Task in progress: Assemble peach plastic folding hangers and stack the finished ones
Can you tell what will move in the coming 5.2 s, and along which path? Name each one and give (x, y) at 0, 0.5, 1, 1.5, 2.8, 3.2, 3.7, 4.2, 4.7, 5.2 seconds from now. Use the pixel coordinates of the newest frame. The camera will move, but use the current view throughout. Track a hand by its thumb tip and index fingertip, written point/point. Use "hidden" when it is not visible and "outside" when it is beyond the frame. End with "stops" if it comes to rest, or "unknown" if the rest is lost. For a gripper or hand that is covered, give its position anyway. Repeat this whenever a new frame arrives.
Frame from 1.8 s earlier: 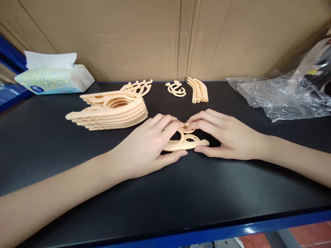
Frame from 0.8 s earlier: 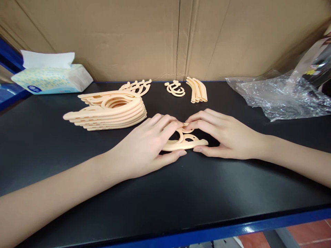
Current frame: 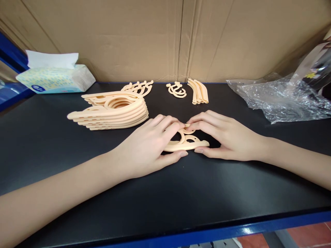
peach plastic folding hanger: (184, 140) (184, 140) (184, 140) (184, 140) (184, 141) (184, 140) (186, 141) (189, 135) (189, 135) (193, 143)
right hand: (195, 151)/(188, 134) (195, 150)/(188, 134) (195, 151)/(188, 134) (196, 150)/(187, 134) (196, 151)/(188, 134) (196, 150)/(188, 134) (198, 147)/(191, 135) (211, 115)/(200, 119) (208, 145)/(201, 118) (201, 149)/(196, 131)

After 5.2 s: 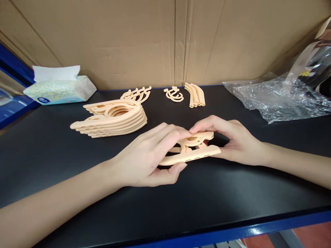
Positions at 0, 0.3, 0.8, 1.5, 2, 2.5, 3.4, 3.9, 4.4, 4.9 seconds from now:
peach plastic folding hanger: (189, 147) (191, 144) (188, 144) (188, 144) (185, 140) (184, 142) (182, 140) (182, 142) stops
left hand: (181, 161)/(193, 140) (179, 150)/(190, 147) (179, 147)/(177, 148) (181, 146)/(166, 151) (183, 144)/(175, 132) (183, 145)/(176, 136) (183, 145)/(174, 136) (177, 136)/(173, 139) (178, 139)/(175, 139) (182, 142)/(173, 136)
right hand: (197, 153)/(191, 135) (199, 150)/(197, 145) (197, 145)/(195, 143) (198, 150)/(197, 147) (194, 146)/(216, 152) (194, 148)/(213, 153) (195, 143)/(194, 145) (195, 156)/(194, 144) (195, 153)/(203, 150) (196, 159)/(198, 154)

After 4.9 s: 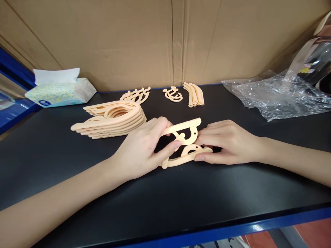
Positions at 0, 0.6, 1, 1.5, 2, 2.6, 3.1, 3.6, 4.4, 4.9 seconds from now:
left hand: (181, 142)/(172, 136) (176, 138)/(175, 140) (176, 138)/(175, 141) (177, 140)/(176, 140) (181, 145)/(176, 141) stops
right hand: (195, 158)/(197, 153) (195, 154)/(207, 152) (196, 155)/(210, 154) (195, 155)/(209, 153) (196, 157)/(204, 154) (195, 157)/(204, 154) (194, 155)/(205, 154) (194, 155)/(205, 153) (193, 154)/(211, 153) (194, 154)/(197, 153)

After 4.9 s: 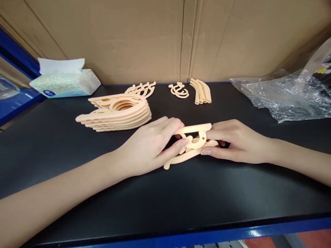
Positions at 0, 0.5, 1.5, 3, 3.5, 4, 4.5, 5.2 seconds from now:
right hand: (200, 151)/(204, 151) (200, 152)/(206, 152) (200, 151)/(216, 152) (200, 152)/(217, 151) (201, 151)/(219, 151) (201, 151)/(218, 151) (201, 152)/(213, 151) (201, 150)/(210, 151)

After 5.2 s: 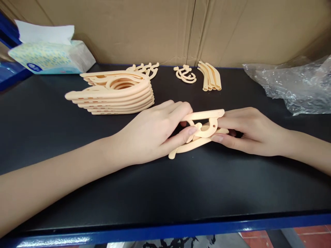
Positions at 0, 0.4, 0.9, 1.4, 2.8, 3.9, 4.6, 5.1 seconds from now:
right hand: (211, 139)/(218, 141) (211, 139)/(217, 141) (210, 138)/(231, 141) (211, 139)/(219, 141) (211, 140)/(226, 141) (212, 142)/(224, 141) (213, 141)/(229, 142) (211, 140)/(229, 142)

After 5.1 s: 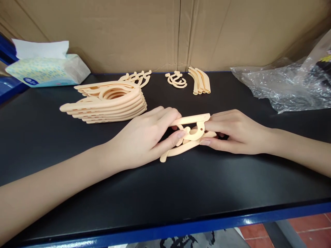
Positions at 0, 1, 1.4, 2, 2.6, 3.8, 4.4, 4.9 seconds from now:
right hand: (199, 142)/(217, 143) (201, 144)/(215, 143) (200, 143)/(216, 143) (200, 144)/(212, 143) (200, 144)/(208, 143) (199, 144)/(213, 143) (200, 143)/(213, 142) (199, 144)/(217, 142)

